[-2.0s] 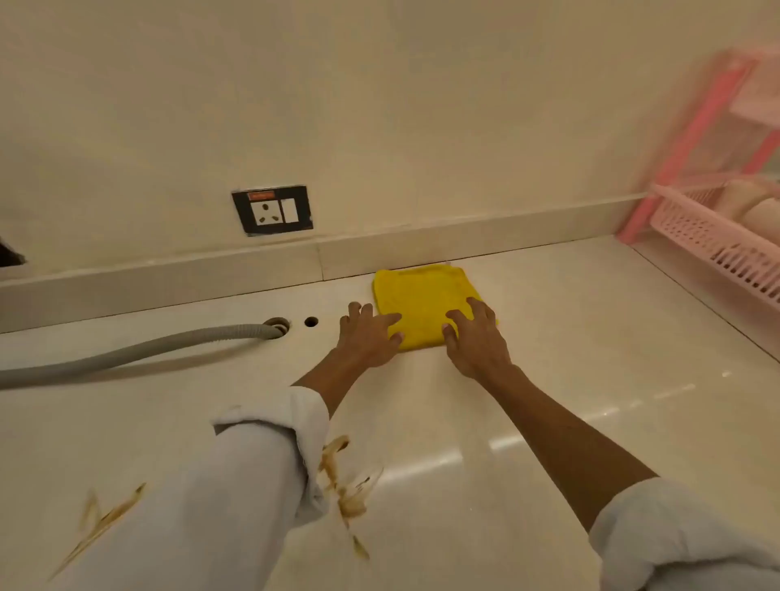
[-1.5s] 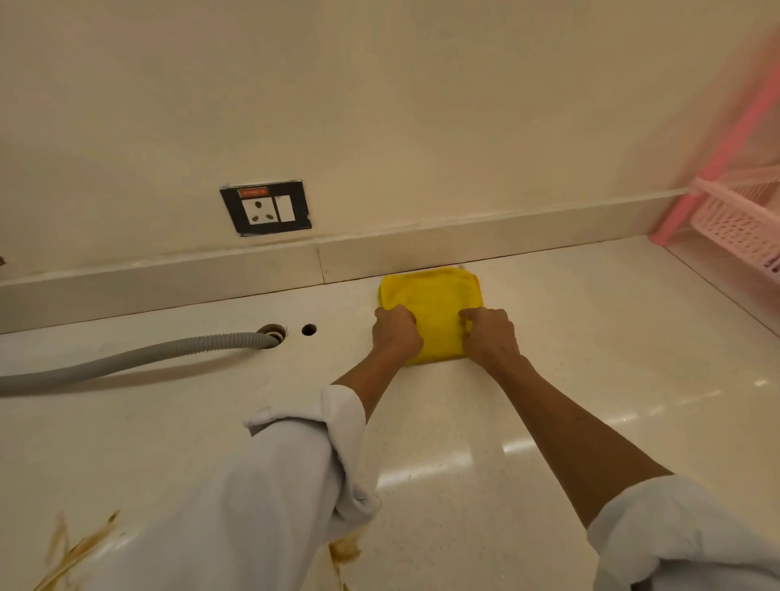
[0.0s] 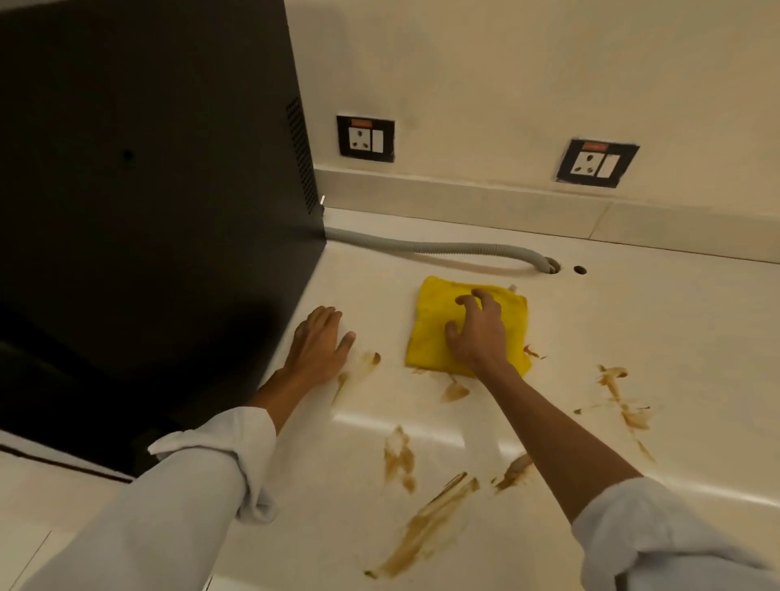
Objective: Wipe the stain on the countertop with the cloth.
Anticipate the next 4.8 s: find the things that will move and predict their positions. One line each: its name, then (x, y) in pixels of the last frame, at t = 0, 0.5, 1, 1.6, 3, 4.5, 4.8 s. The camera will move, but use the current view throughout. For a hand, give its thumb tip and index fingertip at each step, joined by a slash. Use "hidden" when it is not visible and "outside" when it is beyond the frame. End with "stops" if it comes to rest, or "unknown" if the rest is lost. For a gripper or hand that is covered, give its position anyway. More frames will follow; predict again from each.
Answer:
yellow cloth: (468, 325) (474, 325) (420, 313) (403, 399) (371, 494) (434, 526) (523, 573)
left hand: (350, 333)/(337, 312) (325, 335)/(322, 317) (315, 326)/(313, 307) (333, 348)/(326, 318) (336, 377)/(326, 338) (380, 447)/(365, 386) (417, 440)/(390, 385)
right hand: (451, 326)/(461, 302) (429, 319)/(454, 293) (372, 315)/(394, 285) (345, 404)/(372, 359) (294, 504)/(337, 433) (357, 520)/(404, 454) (437, 550)/(491, 485)

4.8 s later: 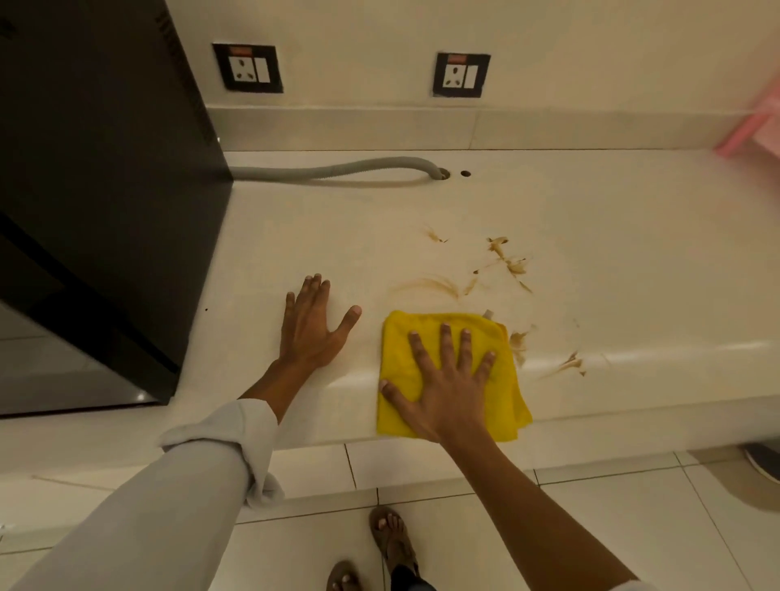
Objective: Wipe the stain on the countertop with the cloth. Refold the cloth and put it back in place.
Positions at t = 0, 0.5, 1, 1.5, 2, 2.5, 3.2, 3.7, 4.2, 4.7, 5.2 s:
yellow cloth: (451, 375) (547, 350) (535, 272) (446, 242) (416, 299) (492, 268) (482, 331) (572, 329) (556, 263) (537, 256) (595, 144)
left hand: (355, 309)/(323, 280) (382, 290)/(347, 263) (387, 285)/(349, 257) (385, 280)/(351, 251) (378, 276)/(348, 252) (385, 283)/(351, 251) (397, 289)/(362, 264) (485, 285)/(459, 263) (528, 240)/(517, 242) (526, 254)/(515, 239) (572, 142)/(570, 115)
right hand: (386, 379)/(419, 328) (486, 339)/(520, 307) (483, 263)/(511, 242) (398, 242)/(421, 215) (365, 308)/(382, 267) (447, 264)/(463, 238) (434, 334)/(447, 294) (520, 322)/(535, 291) (528, 251)/(537, 222) (552, 247)/(551, 230) (615, 138)/(623, 118)

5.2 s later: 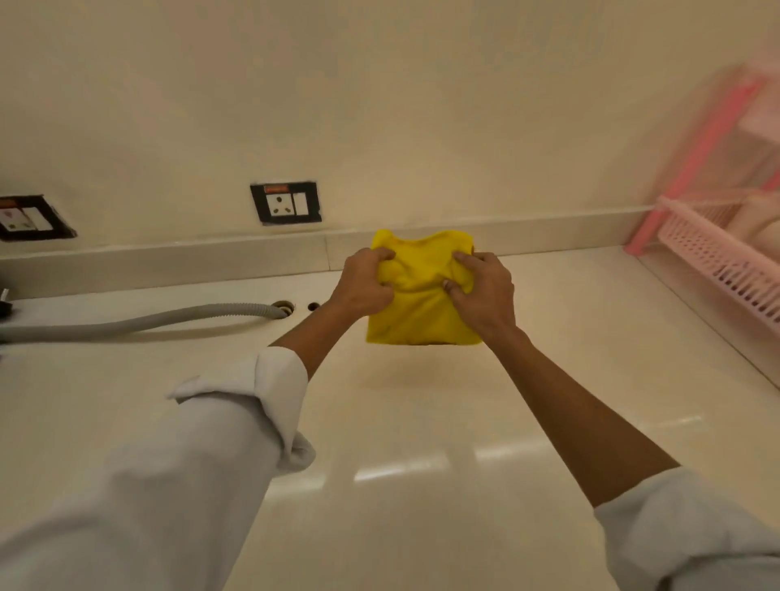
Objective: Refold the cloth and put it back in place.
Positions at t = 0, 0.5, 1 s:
yellow cloth: (423, 289) (441, 273) (433, 284)
left hand: (389, 291)/(390, 255) (414, 274)/(404, 244) (415, 308)/(406, 284)
right hand: (444, 283)/(456, 255) (462, 261)/(471, 239) (444, 297)/(451, 276)

